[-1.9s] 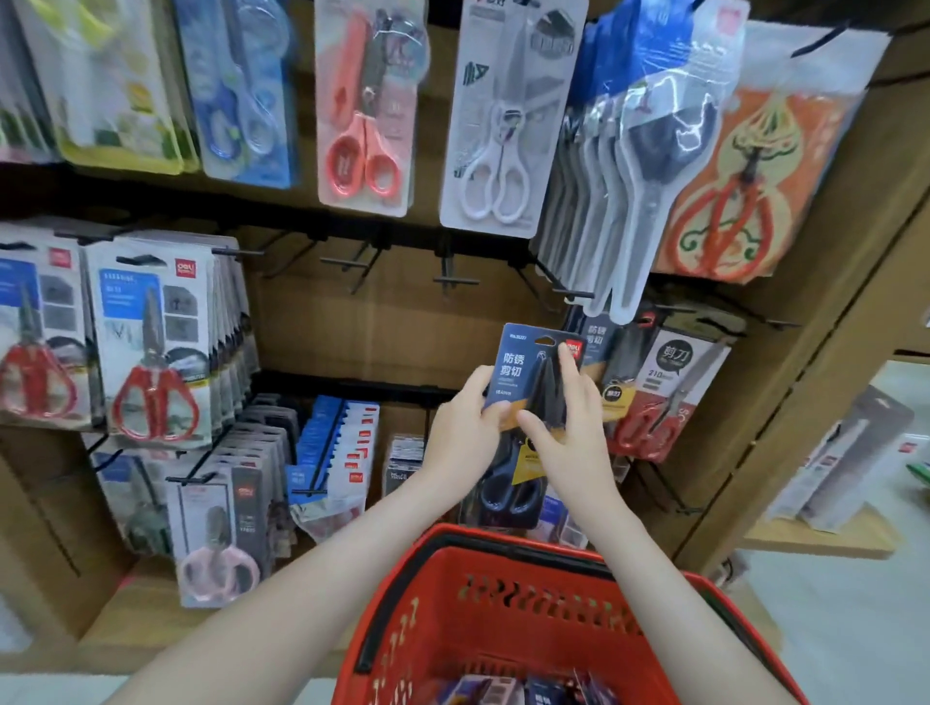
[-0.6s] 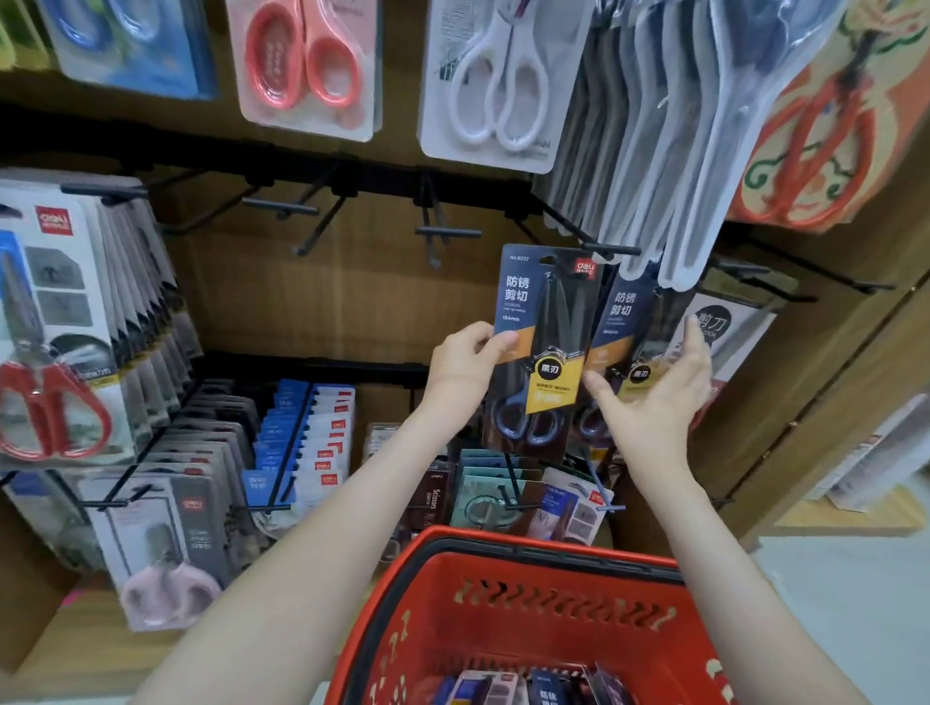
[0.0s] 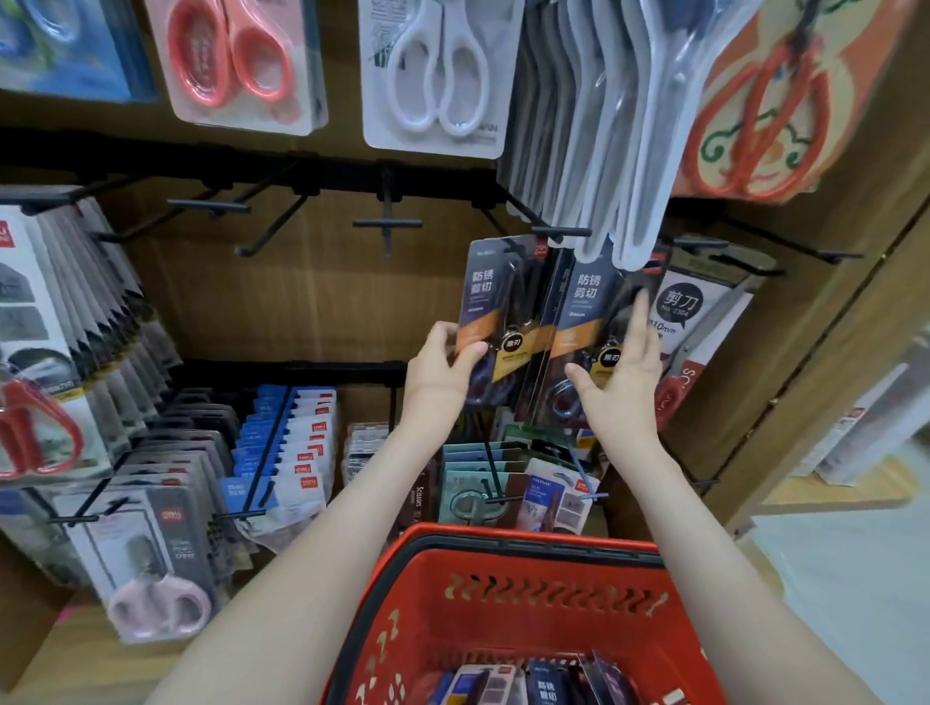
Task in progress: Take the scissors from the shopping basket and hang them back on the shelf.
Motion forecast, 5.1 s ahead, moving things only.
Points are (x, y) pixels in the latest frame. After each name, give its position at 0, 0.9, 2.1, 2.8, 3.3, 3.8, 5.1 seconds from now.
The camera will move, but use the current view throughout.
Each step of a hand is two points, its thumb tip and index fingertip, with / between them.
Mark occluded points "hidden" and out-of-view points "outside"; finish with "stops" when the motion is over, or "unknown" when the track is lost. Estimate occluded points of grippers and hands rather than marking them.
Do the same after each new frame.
dark blue scissors pack: (503, 326) (516, 375) (508, 347) (485, 367) hidden hidden hidden
dark blue scissors pack: (590, 342) (607, 342) (625, 368) (544, 414) (514, 375) (499, 334) (465, 358)
dark blue scissors pack: hidden hidden hidden hidden (618, 329) (586, 341) (521, 371)
left hand: (481, 340)/(473, 338) (478, 380)/(499, 362) (469, 356)/(469, 355) (457, 326)/(468, 299) (485, 323)/(481, 289) (470, 290)/(468, 290) (473, 303)/(483, 302)
right hand: (572, 360)/(644, 286) (570, 369)/(597, 325) (584, 347)/(693, 267) (488, 385)/(589, 268) (480, 339)/(543, 257) (563, 326)/(655, 279) (515, 351)/(579, 249)

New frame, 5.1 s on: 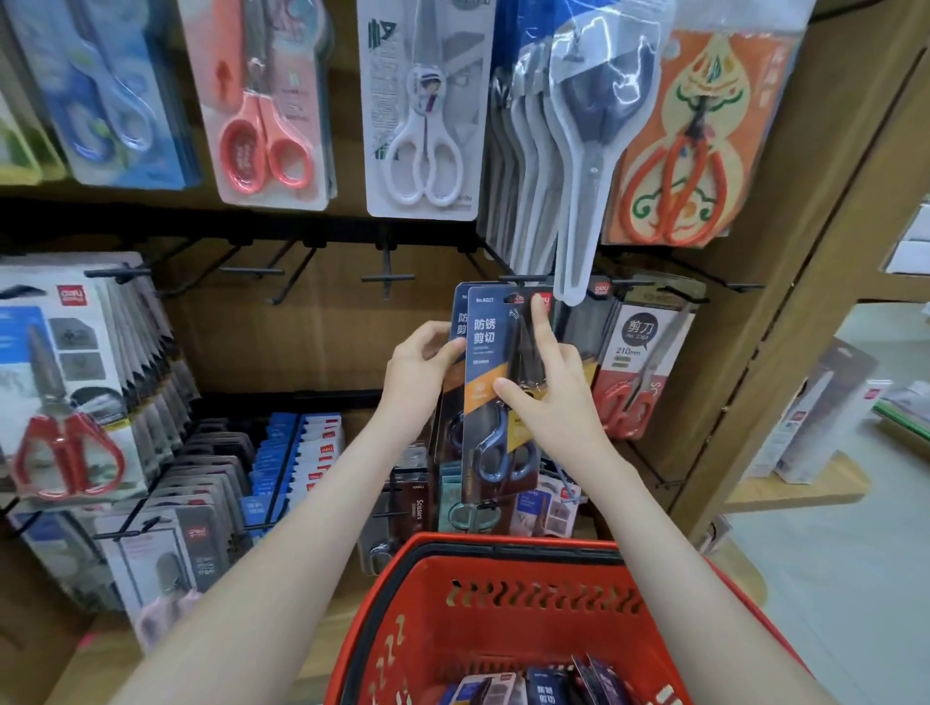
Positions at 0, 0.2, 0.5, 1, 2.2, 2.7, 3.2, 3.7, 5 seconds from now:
dark blue scissors pack: (503, 390) (491, 390) (482, 373) (483, 352) stops
dark blue scissors pack: hidden hidden hidden hidden outside outside outside (590, 688) (582, 394)
left hand: (460, 335)/(468, 333) (455, 333)/(467, 331) (472, 336)/(464, 319) (460, 330)/(452, 317) outside/(555, 658) outside/(583, 675) outside/(532, 664) (561, 656)/(577, 641) (568, 381)/(556, 318)
right hand: (495, 373)/(542, 289) (486, 372)/(527, 292) (477, 357)/(509, 291) (492, 356)/(512, 295) outside outside/(649, 696) outside (609, 627)/(594, 617) (598, 330)/(591, 335)

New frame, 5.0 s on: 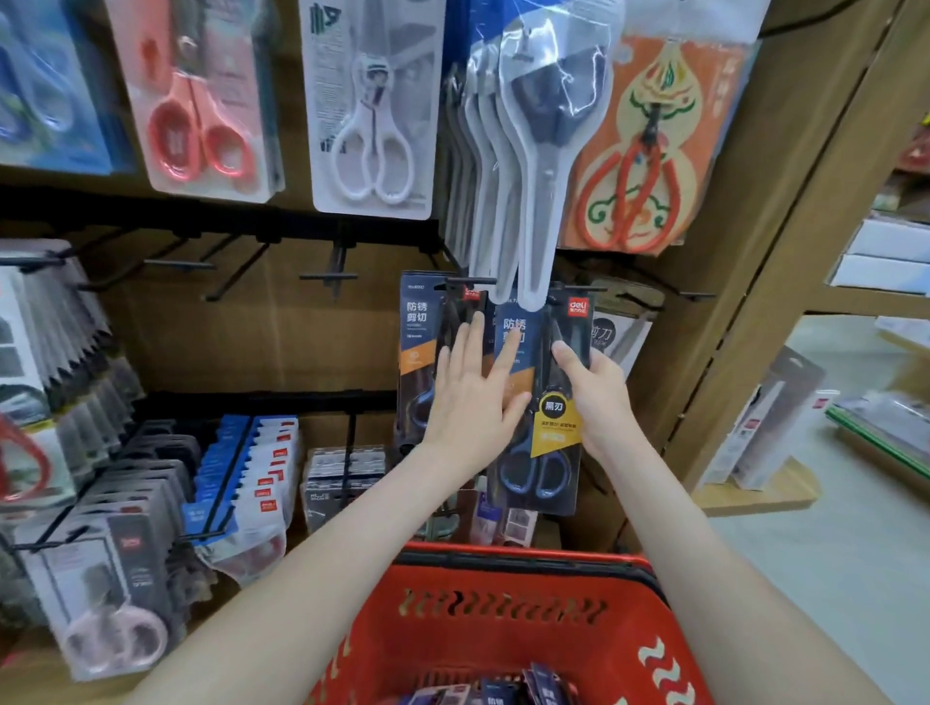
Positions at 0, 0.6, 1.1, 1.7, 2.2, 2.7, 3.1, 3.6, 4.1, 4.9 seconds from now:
dark blue scissors pack: (541, 400) (509, 419) (509, 419) (509, 419) (509, 419) (509, 419) hidden hidden hidden hidden
dark blue scissors pack: hidden outside outside outside outside (524, 483) (556, 409) (510, 386) stops
left hand: (524, 387)/(512, 322) (539, 575)/(530, 524) outside/(478, 682) outside/(530, 671) (509, 694)/(514, 634) (490, 452)/(479, 368) (520, 388)/(524, 310) (515, 584)/(519, 530) outside/(451, 691) outside
right hand: (555, 336)/(549, 340) (571, 545)/(580, 534) outside outside/(573, 689) (565, 682)/(558, 648) (558, 427)/(546, 417) (582, 363)/(573, 357) (562, 566)/(567, 542) outside/(549, 679) outside

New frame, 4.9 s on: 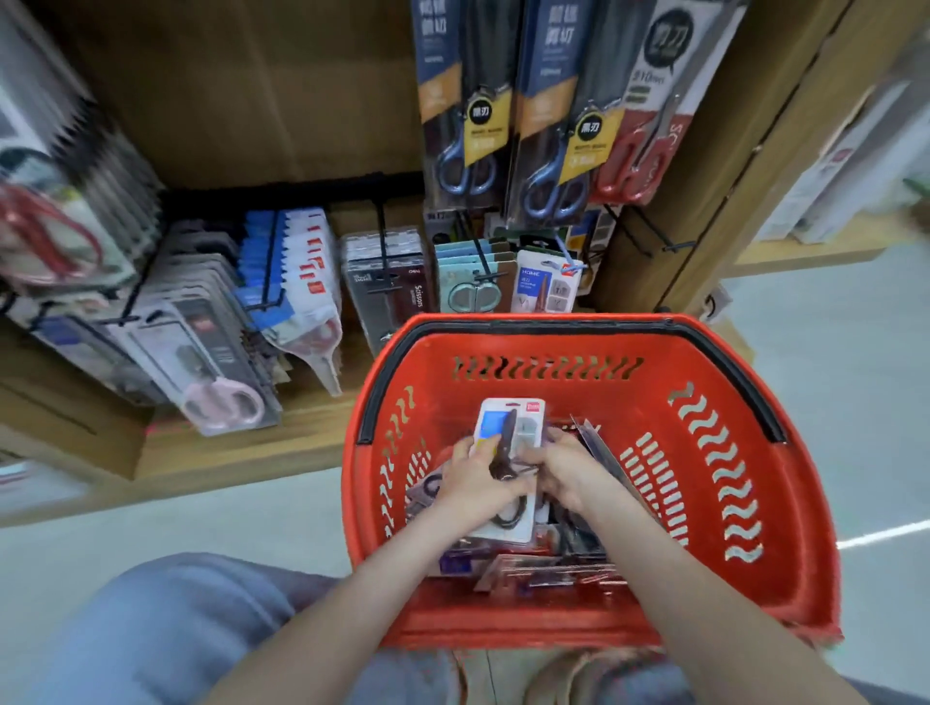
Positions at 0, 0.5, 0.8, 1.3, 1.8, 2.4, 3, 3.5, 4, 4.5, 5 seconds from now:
white pack of black scissors with yellow label: (504, 468) (364, 357) (205, 256) (99, 172) (135, 144) (187, 106) (170, 117) stops
white pack of black scissors with yellow label: hidden (483, 472) (483, 472) (483, 472) (483, 472) (483, 472) (483, 472) (504, 462) (520, 467) (538, 411) (315, 238)
left hand: (540, 480)/(507, 435) (338, 382)/(298, 259) (182, 284)/(52, 121) (65, 198)/outside (88, 162)/outside (80, 175)/outside (470, 433)/(481, 395) (519, 457)/(491, 437) (515, 480)/(481, 430) (531, 428)/(509, 347) (335, 279)/(243, 124)
right hand: (515, 462)/(510, 439) (387, 329)/(373, 306) (227, 208)/(207, 201) (90, 101)/(95, 89) (131, 84)/(143, 67) (169, 78)/(222, 68) (514, 443)/(531, 412) (505, 481)/(515, 454) (524, 491)/(545, 436) (548, 387)/(535, 377) (350, 203)/(344, 193)

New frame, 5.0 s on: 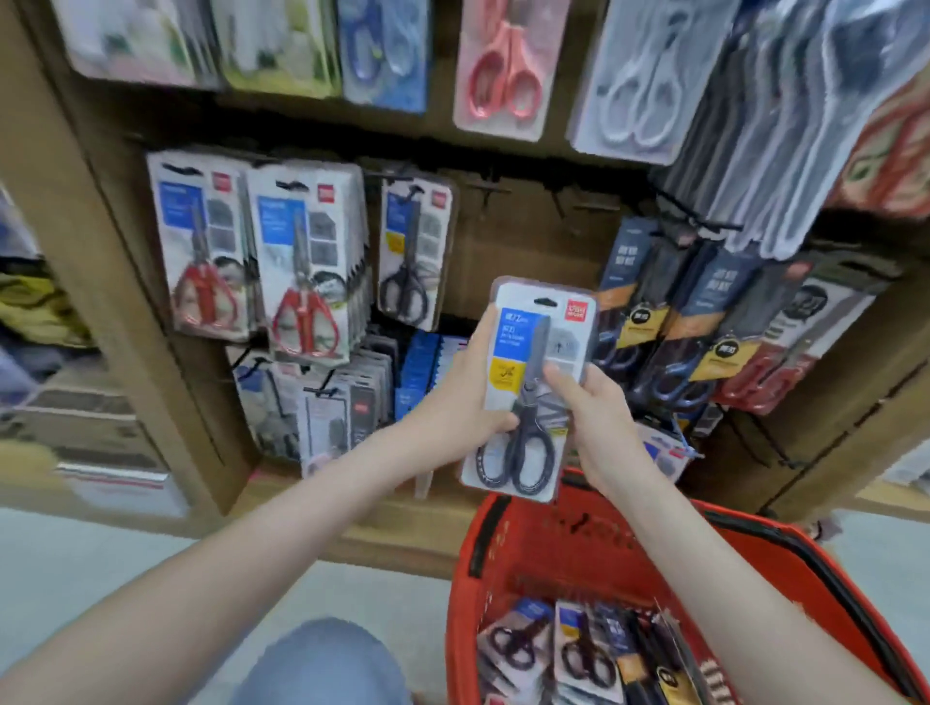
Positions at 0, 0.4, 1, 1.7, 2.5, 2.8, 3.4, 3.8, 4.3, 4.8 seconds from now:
white pack of black scissors with yellow label: (526, 390) (426, 322) (400, 279) (421, 268) (409, 269) stops
blue and white scissors pack: hidden hidden hidden hidden hidden (545, 607) (548, 621) (615, 606) (662, 527) (588, 372)
blue and white scissors pack: hidden hidden hidden hidden hidden hidden hidden hidden (551, 455) (472, 356)
left hand: (518, 418)/(494, 301) (421, 347)/(369, 243) (392, 306)/(335, 210) (419, 289)/(384, 214) (563, 632)/(559, 587) (554, 654)/(537, 620) (547, 645)/(521, 580) (611, 614)/(550, 532) (521, 436)/(539, 461) (416, 338)/(434, 353)
right hand: (543, 366)/(537, 356) (444, 298)/(465, 230) (415, 256)/(427, 185) (429, 243)/(442, 187) (574, 652)/(597, 589) (568, 703)/(571, 628) (570, 643)/(583, 623) (599, 581)/(595, 554) (654, 476)/(639, 449) (609, 337)/(593, 324)

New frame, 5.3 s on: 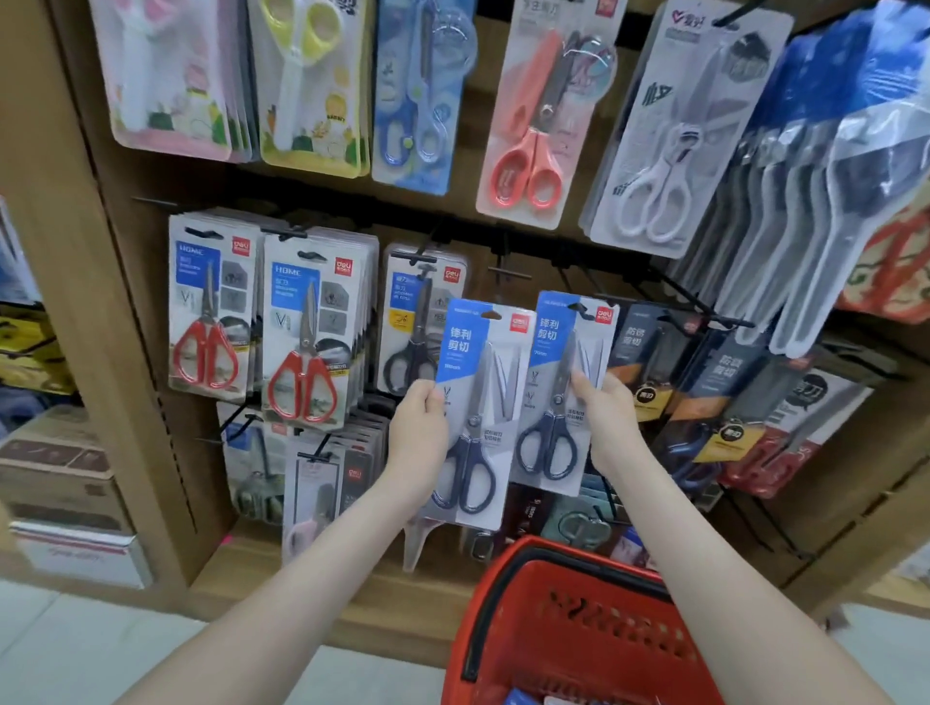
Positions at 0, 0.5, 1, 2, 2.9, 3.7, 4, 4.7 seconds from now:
blue and white scissors pack: (564, 392) (557, 300) (557, 300) hidden hidden hidden hidden hidden
blue and white scissors pack: (477, 413) (521, 416) (564, 408) (554, 347) stops
white pack of black scissors with yellow label: outside outside outside outside outside (610, 648) (541, 536) (421, 365)
left hand: (429, 386)/(444, 405) (474, 391)/(483, 415) (522, 380)/(535, 394) (611, 618)/(617, 550) outside (616, 666)/(603, 588) (548, 558)/(522, 438) (415, 375)/(372, 285)
right hand: (575, 369)/(567, 360) (577, 363)/(607, 345) (584, 362)/(608, 306) (629, 606)/(646, 551) outside (639, 638)/(629, 629) (570, 521)/(561, 524) (443, 332)/(440, 339)

